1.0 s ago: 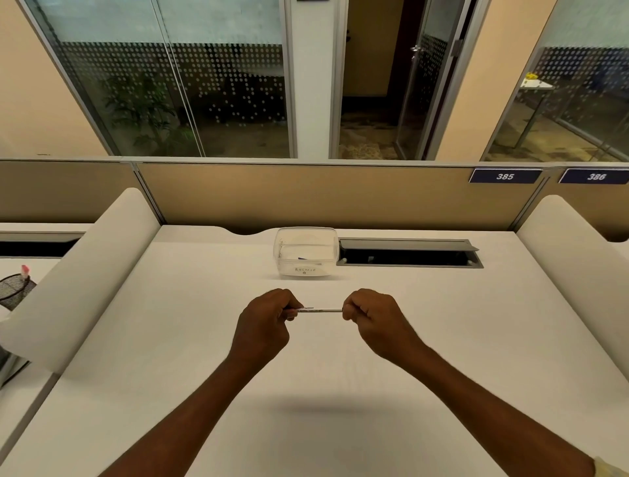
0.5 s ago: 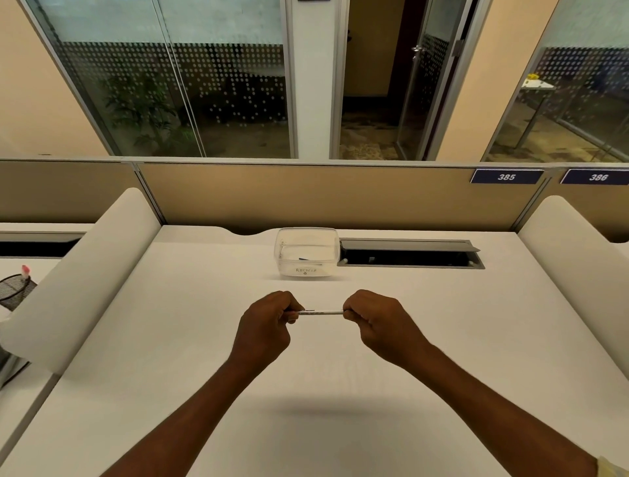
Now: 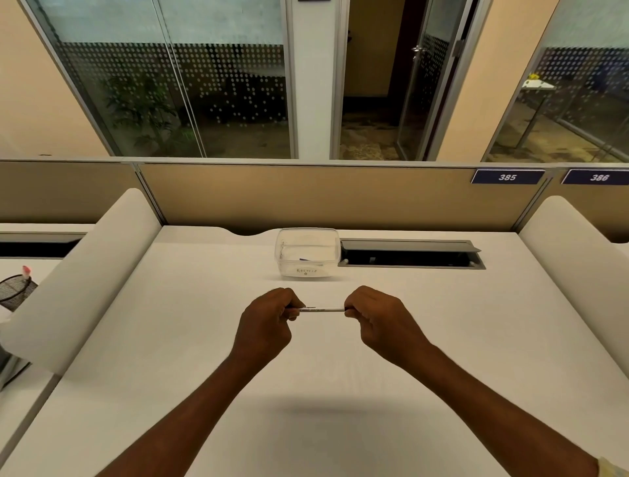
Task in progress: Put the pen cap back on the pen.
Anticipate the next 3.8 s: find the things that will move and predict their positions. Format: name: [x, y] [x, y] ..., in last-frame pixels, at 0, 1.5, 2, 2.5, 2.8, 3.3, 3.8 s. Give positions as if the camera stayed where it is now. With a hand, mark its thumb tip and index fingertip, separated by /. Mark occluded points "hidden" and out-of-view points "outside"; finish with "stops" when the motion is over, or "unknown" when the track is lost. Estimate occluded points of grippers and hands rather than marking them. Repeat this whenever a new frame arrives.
white pen with black cap: [323, 310] [332, 307] [333, 303] [330, 293] [330, 292] [328, 294] [326, 302]
left hand: [279, 314]/[294, 314] [288, 309]/[303, 308] [295, 306]/[308, 306] [298, 298]/[300, 289] [292, 296]/[296, 288] [295, 296]/[299, 289] [295, 300]/[300, 295]
right hand: [354, 310]/[352, 313] [356, 307]/[354, 310] [353, 307]/[351, 299] [364, 296]/[360, 291] [364, 297]/[360, 292] [357, 298]/[353, 294] [352, 303]/[349, 300]

